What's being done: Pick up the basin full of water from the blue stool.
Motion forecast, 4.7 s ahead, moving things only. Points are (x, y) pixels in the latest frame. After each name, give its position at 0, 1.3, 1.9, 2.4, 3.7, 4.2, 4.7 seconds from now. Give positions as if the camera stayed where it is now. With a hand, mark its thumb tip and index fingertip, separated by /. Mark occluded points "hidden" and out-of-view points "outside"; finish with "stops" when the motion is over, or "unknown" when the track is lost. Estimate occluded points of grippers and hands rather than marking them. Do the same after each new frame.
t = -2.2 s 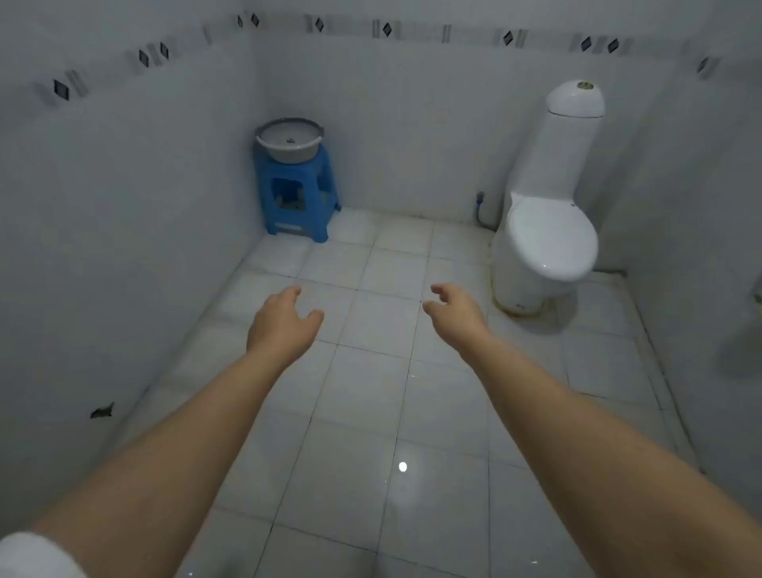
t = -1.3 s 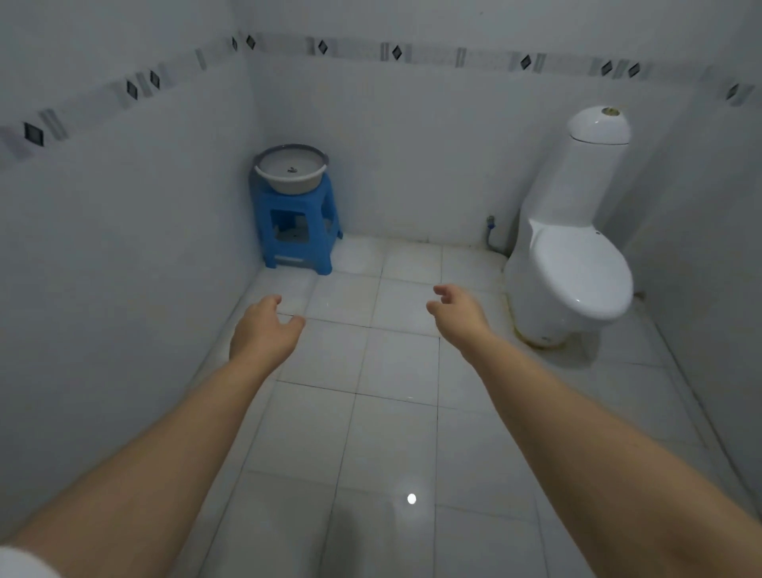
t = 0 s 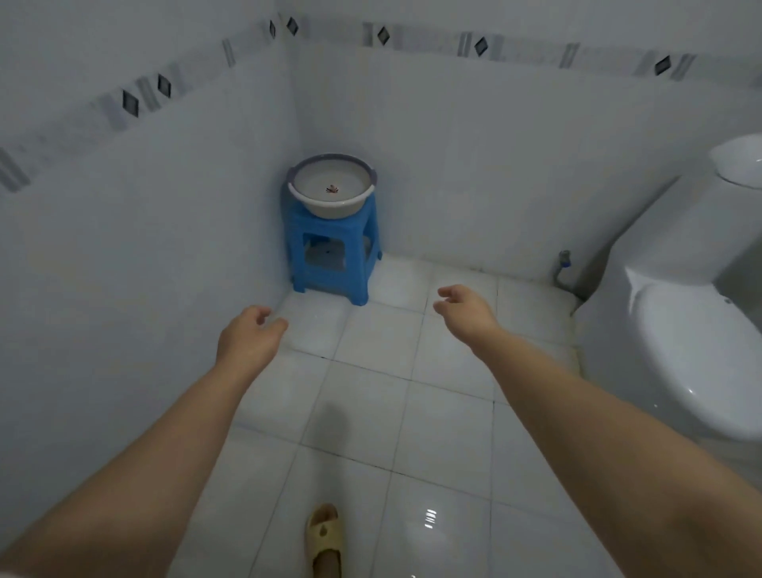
left hand: (282, 319)/(267, 310) (293, 166)/(287, 171) (284, 144)/(282, 151) (283, 133)/(282, 138) (293, 168)/(292, 181) (288, 176)/(294, 192) (292, 177)/(297, 189)
right hand: (437, 303)/(439, 292) (396, 174)/(399, 173) (375, 149)/(379, 150) (359, 138)/(361, 144) (377, 170)/(380, 181) (376, 170)/(371, 185) (377, 174)/(372, 187)

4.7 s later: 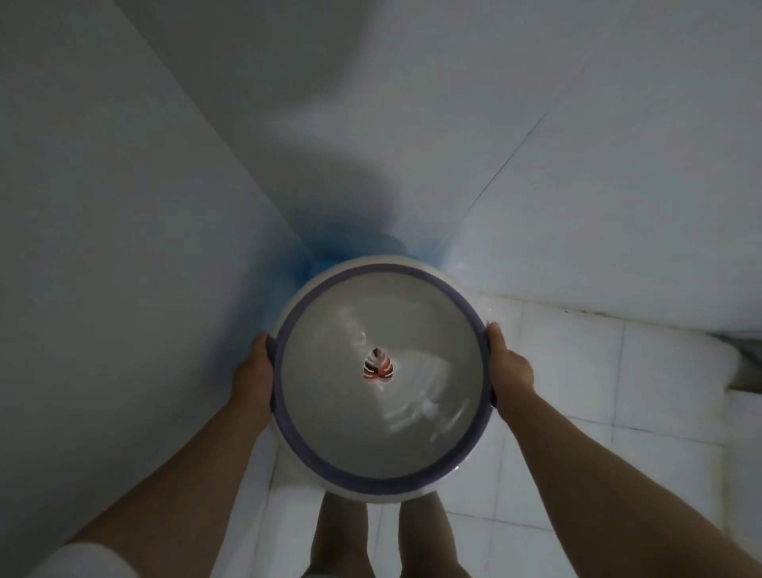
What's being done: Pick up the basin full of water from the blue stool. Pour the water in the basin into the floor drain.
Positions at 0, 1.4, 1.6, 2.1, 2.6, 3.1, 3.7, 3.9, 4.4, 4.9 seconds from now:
white basin with purple rim: (381, 377) outside outside outside outside outside outside outside outside outside
left hand: (263, 334)/(283, 355) (654, 520)/(599, 505) outside outside outside outside outside outside outside outside
right hand: (492, 322)/(479, 364) outside outside outside outside outside outside outside outside outside

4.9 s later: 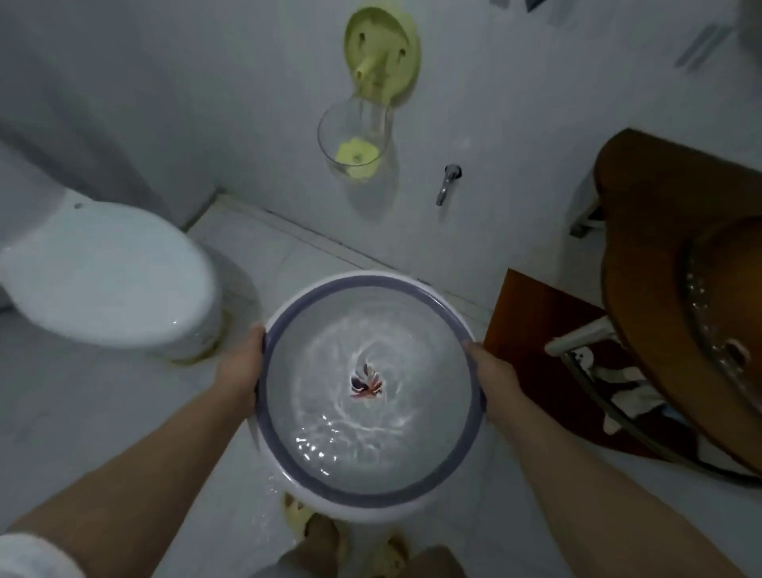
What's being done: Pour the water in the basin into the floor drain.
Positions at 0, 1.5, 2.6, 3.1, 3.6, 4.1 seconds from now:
white basin with purple rim: (369, 394) (365, 357) (377, 344) stops
left hand: (260, 322)/(273, 343) (309, 345)/(315, 356) (324, 333)/(329, 343) stops
right hand: (459, 339)/(459, 356) (395, 324)/(398, 331) (408, 312)/(414, 323) (413, 309)/(416, 323) stops

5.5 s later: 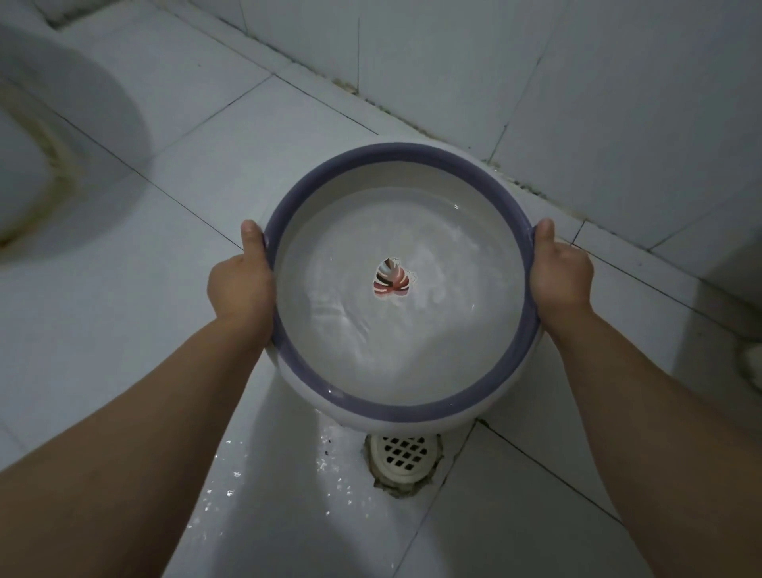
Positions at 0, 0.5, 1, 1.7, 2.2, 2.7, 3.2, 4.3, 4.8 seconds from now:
left hand: (240, 219)/(273, 264) (236, 223)/(272, 269) (239, 225)/(272, 273) (233, 228)/(271, 269) (234, 230)/(268, 267) (236, 234)/(257, 261) (228, 237)/(265, 278) (232, 235)/(267, 277) (228, 240)/(266, 282)
right hand: (546, 218)/(528, 262) (547, 219)/(528, 265) (552, 220)/(526, 266) (552, 221)/(543, 273) (553, 222)/(539, 273) (553, 223)/(543, 278) (560, 225)/(540, 280) (567, 235)/(547, 288) (566, 234)/(536, 281)

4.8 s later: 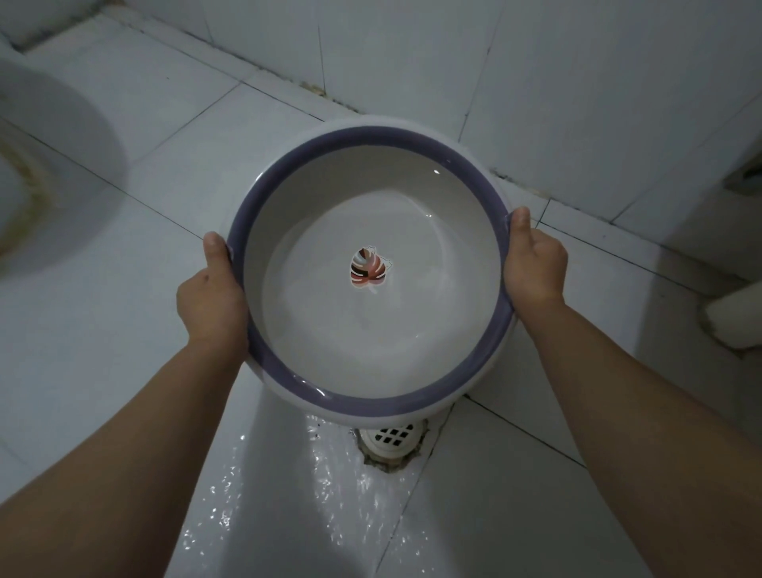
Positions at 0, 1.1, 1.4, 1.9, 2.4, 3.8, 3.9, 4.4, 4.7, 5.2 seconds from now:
white basin with purple rim: (371, 272) (373, 275) (375, 276) (374, 279) (376, 282) (376, 289) (376, 290) (377, 292) stops
left hand: (201, 235)/(241, 274) (201, 240)/(239, 282) (201, 242)/(240, 283) (198, 249)/(243, 288) (197, 254)/(240, 290) (190, 265)/(239, 301) (191, 267)/(238, 302) (188, 270)/(237, 309) (185, 274)/(236, 307) (193, 281)/(235, 298)
right hand: (522, 206)/(501, 255) (523, 215)/(513, 267) (525, 218)/(517, 271) (524, 222)/(519, 273) (529, 225)/(519, 278) (535, 236)/(522, 286) (535, 235)/(522, 286) (539, 241)/(522, 290) (541, 242)/(529, 292) (546, 233)/(516, 263)

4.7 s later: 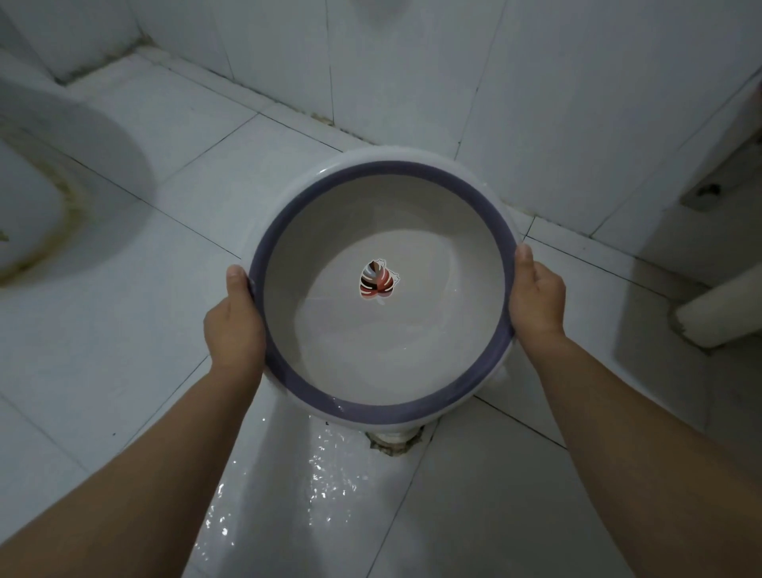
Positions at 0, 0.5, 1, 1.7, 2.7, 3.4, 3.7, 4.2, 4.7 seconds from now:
left hand: (223, 268)/(263, 299) (229, 275)/(263, 291) (234, 271)/(266, 283) (230, 271)/(256, 286) (232, 269)/(255, 288) (228, 276)/(252, 302) (235, 286)/(251, 306) (240, 283)/(260, 308) (240, 291)/(259, 315)
right hand: (523, 245)/(515, 288) (527, 238)/(503, 263) (523, 253)/(516, 271) (525, 249)/(518, 266) (538, 235)/(519, 267) (534, 246)/(517, 273) (533, 248)/(516, 277) (533, 262)/(528, 277) (534, 271)/(536, 287)

